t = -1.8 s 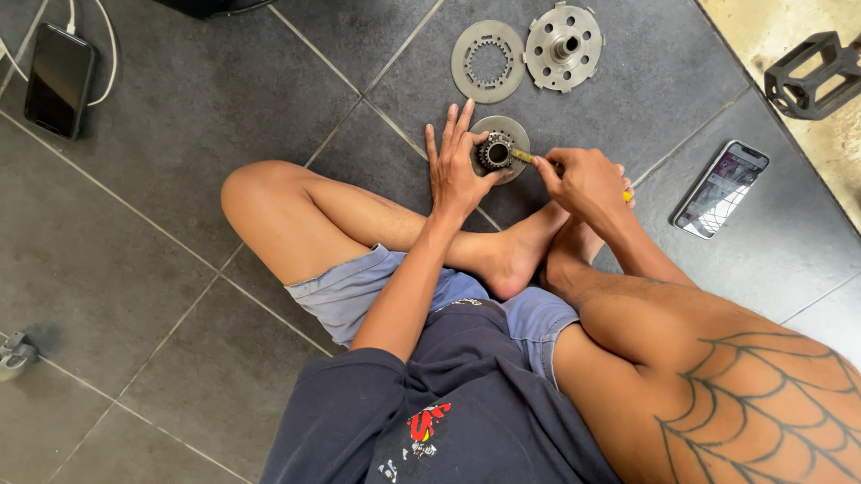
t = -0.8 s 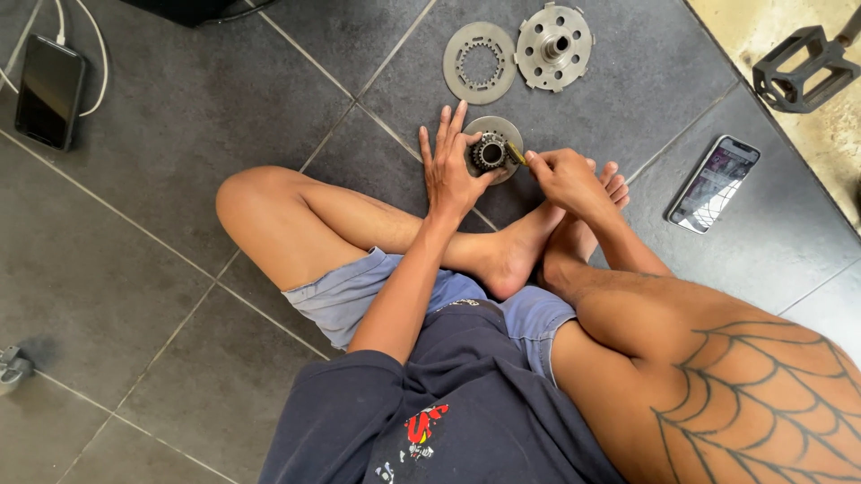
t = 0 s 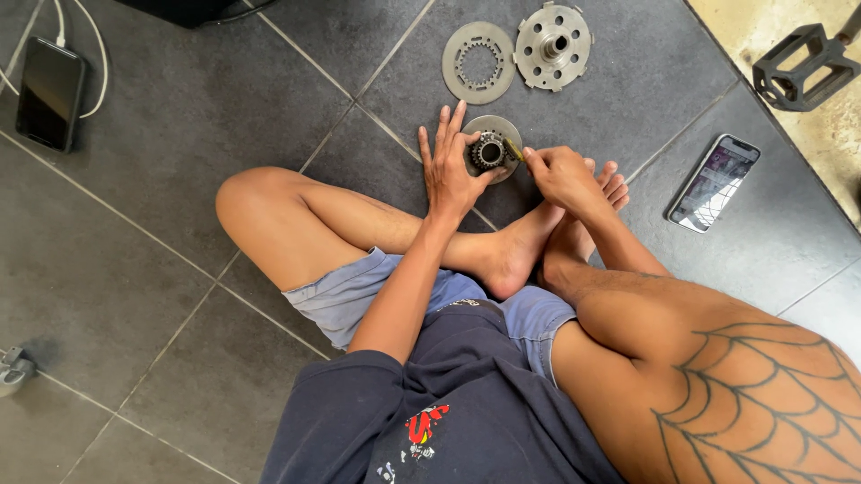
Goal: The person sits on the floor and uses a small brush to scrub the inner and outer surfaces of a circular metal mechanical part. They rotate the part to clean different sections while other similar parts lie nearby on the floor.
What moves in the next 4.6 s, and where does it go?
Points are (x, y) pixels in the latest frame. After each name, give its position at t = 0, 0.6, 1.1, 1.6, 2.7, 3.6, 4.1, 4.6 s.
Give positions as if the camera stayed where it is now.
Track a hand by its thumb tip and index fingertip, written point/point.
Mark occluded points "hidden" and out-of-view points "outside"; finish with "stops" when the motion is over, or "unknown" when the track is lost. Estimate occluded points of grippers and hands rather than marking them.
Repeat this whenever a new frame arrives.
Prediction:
small yellow-handled wire brush: (538, 168) (542, 159) (548, 152) (539, 151) (531, 135) (535, 126) (530, 130) (522, 134)
right hand: (526, 155)/(528, 182) (530, 145)/(533, 173) (535, 137)/(541, 162) (521, 141)/(534, 164) (503, 125)/(527, 152) (505, 123)/(529, 131) (500, 129)/(525, 138) (499, 127)/(504, 136)

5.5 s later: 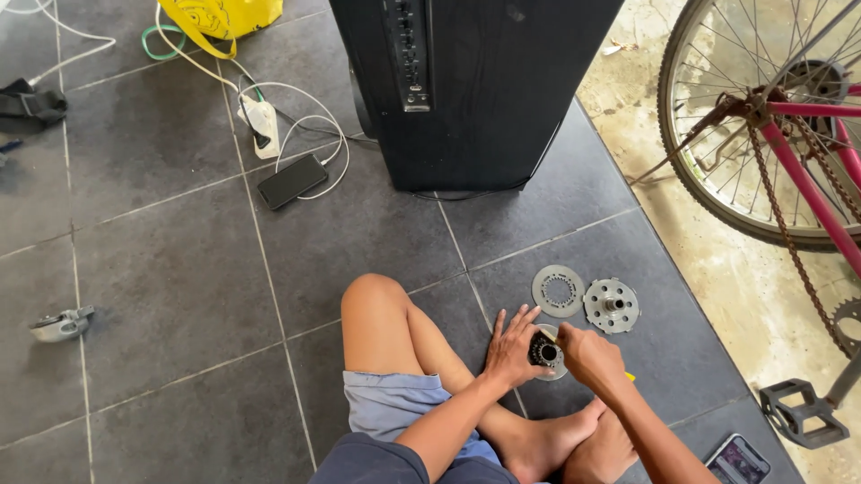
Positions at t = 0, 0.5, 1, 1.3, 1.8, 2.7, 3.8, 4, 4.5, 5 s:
small yellow-handled wire brush: (581, 350) (582, 354) (573, 351) (572, 359) (579, 375) (576, 379) (580, 372) (572, 371) (579, 369) (580, 367)
right hand: (563, 339)/(560, 337) (567, 348)/(567, 351) (560, 346)/(560, 344) (554, 352)/(554, 350) (559, 366)/(566, 363) (560, 369)/(564, 368) (559, 360)/(564, 358) (551, 362)/(557, 359) (558, 359)/(561, 361) (561, 358)/(564, 360)

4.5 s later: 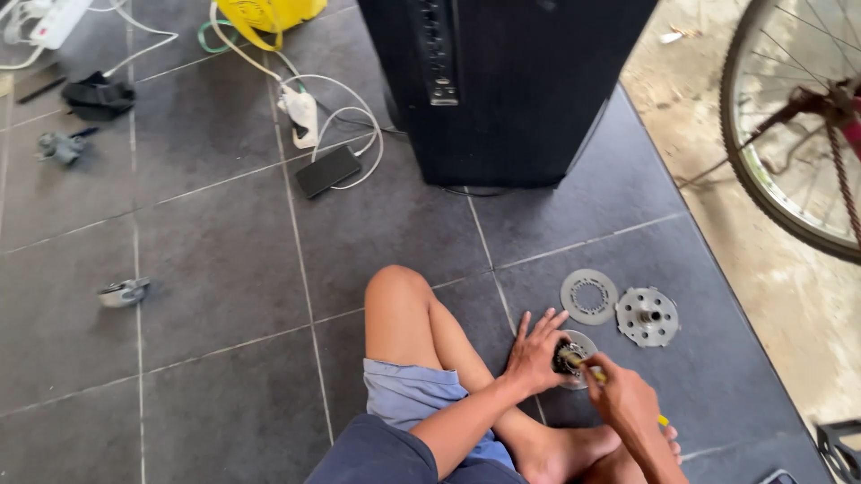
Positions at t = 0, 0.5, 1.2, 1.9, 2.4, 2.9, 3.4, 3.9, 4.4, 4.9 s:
small yellow-handled wire brush: (604, 380) (606, 379) (612, 373) (594, 382) (624, 374) (605, 374) (604, 374) (596, 380) (608, 376) (607, 370)
right hand: (582, 367)/(586, 371) (586, 367)/(589, 370) (589, 359)/(593, 362) (575, 373)/(576, 375) (599, 360)/(601, 362) (585, 359)/(589, 363) (583, 359)/(588, 362) (576, 370)/(577, 370) (589, 365)/(590, 368) (587, 356)/(591, 361)

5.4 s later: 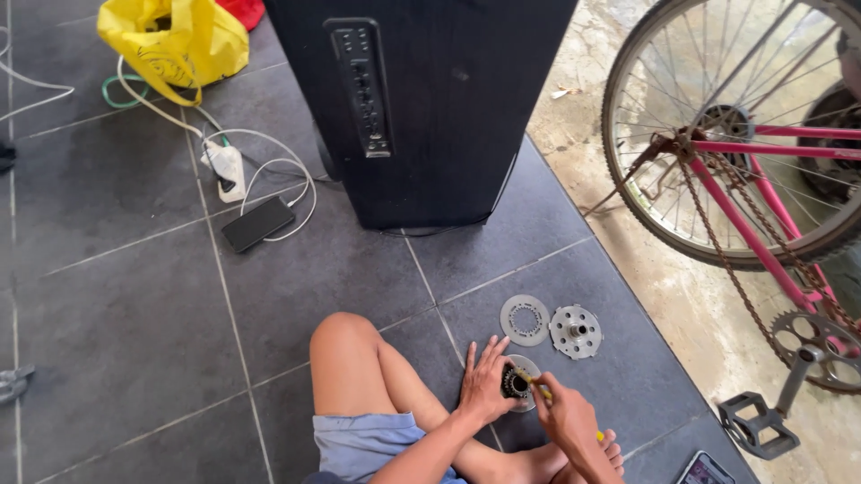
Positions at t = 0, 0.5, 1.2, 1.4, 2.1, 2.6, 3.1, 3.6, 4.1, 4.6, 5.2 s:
round metal clutch hub with gear: (518, 383) (519, 381) (514, 394) (513, 399) (508, 397) (509, 400) (513, 403) (515, 410) (516, 406) (517, 411) (508, 395)
small yellow-handled wire brush: (552, 398) (557, 407) (559, 396) (552, 403) (547, 401) (550, 413) (557, 403) (550, 411) (543, 413) (538, 413) (535, 424)
left hand: (528, 403)/(512, 370) (529, 399)/(513, 367) (496, 357)/(533, 377) (509, 366)/(528, 381) (513, 373)/(519, 379) (510, 378)/(516, 381) (522, 382)/(526, 387) (513, 373)/(514, 393) (507, 367)/(525, 387) (507, 376)/(516, 393) (490, 362)/(517, 379)
right hand: (532, 388)/(536, 387) (537, 395)/(536, 396) (546, 376)/(541, 394) (536, 381)/(545, 417) (531, 383)/(551, 414) (521, 395)/(540, 421) (534, 382)/(550, 411) (519, 391)/(532, 416) (515, 394)/(532, 414) (510, 403)/(523, 420) (506, 416)/(521, 432)

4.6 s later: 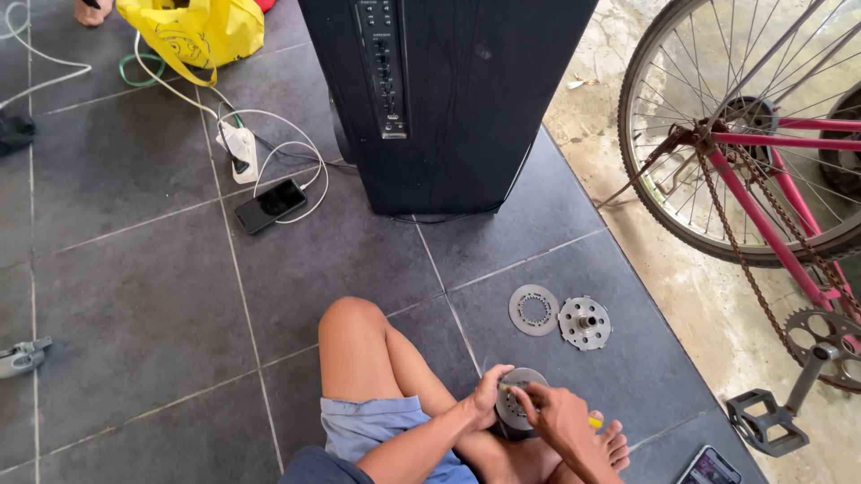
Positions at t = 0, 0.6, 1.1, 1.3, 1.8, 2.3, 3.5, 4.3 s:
round metal clutch hub with gear: (521, 399) (513, 383) (510, 376) (510, 374) (510, 376) (509, 374) (510, 375) (519, 392)
small yellow-handled wire brush: (542, 402) (538, 413) (554, 407) (550, 408) (564, 404) (555, 411) (560, 401) (547, 399)
left hand: (512, 365)/(521, 382) (496, 350)/(522, 368) (493, 343)/(523, 359) (494, 342)/(521, 355) (494, 345)/(524, 359) (492, 344)/(520, 357) (493, 345)/(521, 356) (513, 359)/(533, 374)
right hand: (514, 391)/(527, 408) (510, 404)/(525, 420) (526, 390)/(541, 418) (520, 393)/(536, 418) (535, 384)/(556, 415) (524, 393)/(539, 420) (535, 382)/(549, 407) (522, 384)/(535, 407)

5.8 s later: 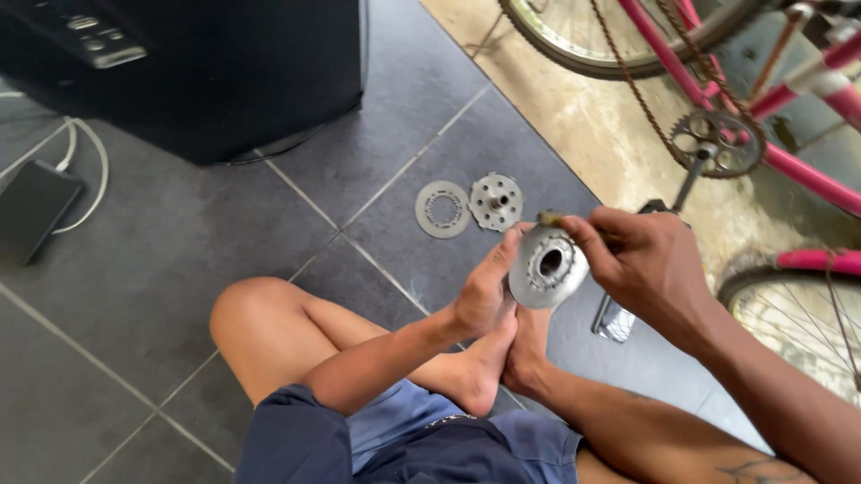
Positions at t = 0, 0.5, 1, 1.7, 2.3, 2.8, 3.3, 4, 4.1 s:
round metal clutch hub with gear: (548, 265) (489, 238) (458, 233) (471, 223) (479, 233) (463, 232) (459, 242) (448, 229) (448, 229)
small yellow-handled wire brush: (605, 237) (580, 236) (577, 206) (528, 223) (526, 233) (503, 267) (517, 247) (513, 221) (504, 236)
left hand: (509, 237)/(548, 234) (434, 197)/(485, 187) (414, 176)/(495, 179) (441, 183)/(490, 165) (452, 184)/(506, 181) (442, 186)/(488, 187) (437, 191)/(488, 187) (408, 196)/(463, 166) (426, 199)/(462, 167)
right hand: (566, 218)/(606, 263) (543, 226)/(553, 213) (575, 229)/(550, 169) (521, 261)/(492, 204) (516, 275)/(487, 219) (516, 276)/(460, 262) (506, 272)/(475, 237) (525, 229)/(486, 196) (512, 263)/(479, 224)

